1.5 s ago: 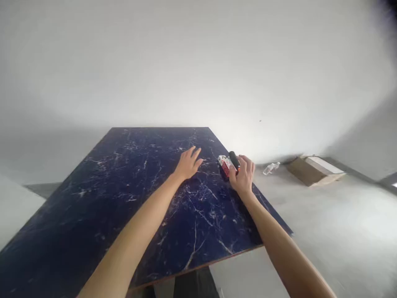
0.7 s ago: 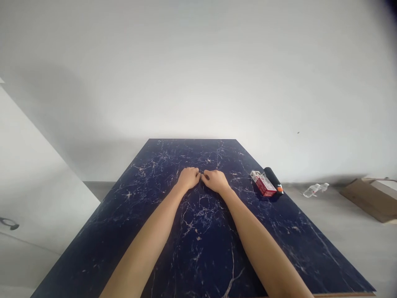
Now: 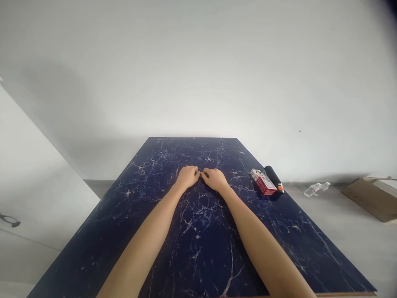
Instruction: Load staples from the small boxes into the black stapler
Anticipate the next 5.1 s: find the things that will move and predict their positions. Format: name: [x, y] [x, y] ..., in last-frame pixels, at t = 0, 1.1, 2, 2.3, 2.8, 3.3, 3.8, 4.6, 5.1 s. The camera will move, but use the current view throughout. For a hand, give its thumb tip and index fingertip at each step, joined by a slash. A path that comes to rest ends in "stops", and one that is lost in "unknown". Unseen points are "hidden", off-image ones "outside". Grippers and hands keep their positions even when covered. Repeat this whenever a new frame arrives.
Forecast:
black stapler with orange button: [274, 179] [274, 179] [234, 175] [173, 167] [153, 170] [157, 168] [157, 166] stops
red and white staple box: [266, 181] [266, 181] [228, 179] [164, 173] [141, 174] [142, 173] [140, 173] [132, 169] [133, 172]
red and white staple box: [265, 186] [265, 186] [226, 184] [164, 180] hidden hidden hidden [141, 177] [141, 177]
red and white staple box: [264, 191] [264, 191] [226, 189] [163, 183] hidden hidden hidden [142, 179] [142, 179]
small white printed box: [256, 174] [256, 174] [221, 173] [168, 166] [146, 167] stops
left hand: [198, 172]/[196, 177] [204, 183]/[206, 173] [172, 189]/[175, 181] [149, 180]/[153, 174] [145, 177]/[141, 169] [144, 177]/[142, 169] [142, 178]/[142, 174] [129, 172]/[128, 166] [128, 175]/[128, 169]
right hand: [203, 174]/[205, 177] [214, 183]/[212, 185] [232, 179]/[235, 177] [170, 171]/[176, 171] [163, 155]/[161, 161] [166, 158]/[164, 156] [167, 162]/[163, 159] [171, 157]/[169, 153] [167, 164]/[167, 163]

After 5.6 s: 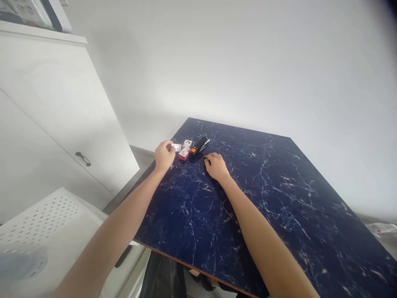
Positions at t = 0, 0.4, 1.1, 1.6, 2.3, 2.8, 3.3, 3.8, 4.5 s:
red and white staple box: [184, 152] [186, 150] [186, 143] [206, 161] [197, 154] [199, 153] [202, 156] [203, 155] [184, 142]
left hand: [174, 148]/[175, 143] [189, 157]/[187, 155] [186, 146]/[182, 136] [204, 161]/[208, 154] [196, 154]/[195, 149] [198, 155]/[197, 150] [200, 156]/[199, 153] [200, 156]/[201, 152] [182, 144]/[180, 141]
right hand: [207, 160]/[204, 158] [213, 166]/[207, 168] [206, 158]/[204, 157] [214, 154]/[212, 149] [217, 150]/[215, 147] [215, 151]/[211, 152] [211, 153]/[209, 155] [214, 151]/[212, 152] [216, 153]/[219, 146]

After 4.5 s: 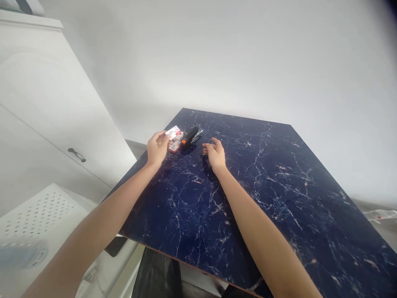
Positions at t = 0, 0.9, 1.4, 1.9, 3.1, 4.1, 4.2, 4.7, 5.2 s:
black stapler with orange button: [191, 137] [191, 137] [191, 137] [191, 137] [191, 137] [203, 153] [212, 160] [225, 174] [231, 181]
red and white staple box: [172, 133] [174, 143] [174, 150] [175, 156] [175, 156] [183, 175] [187, 183] [199, 190] [199, 190]
small white printed box: [180, 135] [180, 135] [180, 135] [180, 135] [180, 135] [180, 135] [180, 135] [203, 145] [214, 164]
left hand: [169, 135]/[167, 132] [171, 143]/[168, 148] [182, 149]/[175, 157] [236, 180]/[237, 174] [171, 135]/[173, 135] [198, 164]/[196, 159] [204, 166]/[204, 163] [204, 139]/[206, 141] [207, 162]/[210, 155]
right hand: [206, 144]/[210, 137] [201, 150]/[200, 142] [201, 152]/[196, 149] [239, 181]/[235, 175] [235, 164]/[243, 147] [210, 155]/[208, 146] [219, 163]/[219, 162] [227, 176]/[231, 175] [230, 182]/[242, 184]

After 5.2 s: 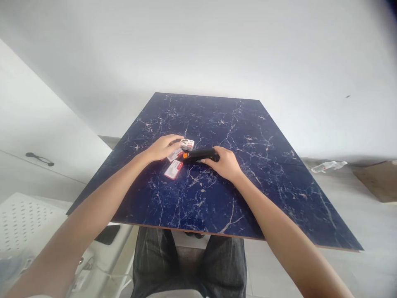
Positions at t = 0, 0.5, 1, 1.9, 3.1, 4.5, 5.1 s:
black stapler with orange button: [201, 156] [205, 152] [202, 149] [201, 149] [202, 148] [209, 149] [209, 149]
red and white staple box: [173, 170] [173, 170] [173, 170] [180, 173] [191, 161] [192, 146] [194, 149]
small white printed box: [187, 145] [185, 141] [186, 137] stops
left hand: [182, 144]/[185, 138] [184, 152]/[188, 143] [190, 152]/[192, 148] [187, 151]/[193, 145] [188, 149]/[191, 147] [186, 144]/[185, 140] [187, 146]/[187, 143]
right hand: [203, 158]/[214, 158] [211, 156]/[214, 152] [212, 152]/[215, 137] [180, 177]/[173, 174] [197, 167]/[193, 156] [215, 146]/[209, 145] [214, 149]/[210, 151]

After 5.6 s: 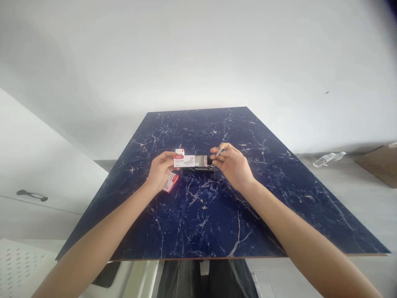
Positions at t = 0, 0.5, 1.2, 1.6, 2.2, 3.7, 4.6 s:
black stapler with orange button: [200, 169] [200, 169] [200, 169] [200, 169] [200, 169] [208, 166] [202, 165]
red and white staple box: [184, 161] [184, 163] [189, 167] [189, 168] [196, 185] stops
silver strip of staples: [220, 151] hidden hidden hidden hidden [235, 168] [215, 165]
left hand: [178, 162]/[177, 158] [178, 161]/[177, 158] [181, 165]/[185, 160] [181, 167]/[189, 162] [176, 159]/[179, 165] [183, 169]/[182, 164] [184, 170]/[183, 164]
right hand: [219, 155]/[221, 153] [206, 156]/[212, 162] [200, 164]/[205, 171] [200, 164]/[204, 170] [224, 150]/[226, 152] [235, 157]/[235, 157] [217, 167]/[216, 166]

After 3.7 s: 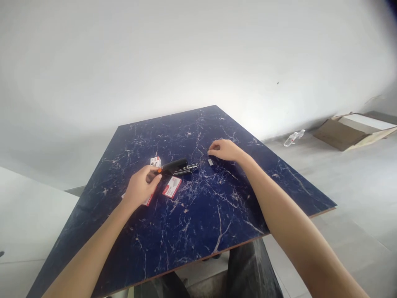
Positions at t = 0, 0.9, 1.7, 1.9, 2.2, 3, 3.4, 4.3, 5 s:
black stapler with orange button: [176, 168] [170, 168] [169, 168] [170, 167] [169, 167] [166, 173] [166, 171] [180, 169] [171, 174]
red and white staple box: [149, 199] [149, 199] [149, 199] [149, 199] [149, 199] [149, 199] [149, 199] hidden [165, 183]
silver strip of staples: [210, 162] [190, 164] [190, 166] [190, 165] [192, 165] hidden hidden hidden hidden
left hand: [159, 176]/[157, 170] [159, 176]/[158, 171] [159, 177]/[158, 171] [158, 177]/[158, 172] [158, 177]/[158, 170] [159, 179]/[159, 167] [160, 181]/[160, 167] [169, 190]/[174, 173] [169, 188]/[170, 168]
right hand: [208, 152]/[208, 152] [192, 166]/[191, 165] [191, 167]/[191, 166] [194, 167]/[193, 165] [192, 159]/[199, 170] [180, 170]/[189, 171] [180, 170]/[188, 170] [192, 163]/[189, 163] [187, 169]/[181, 162]

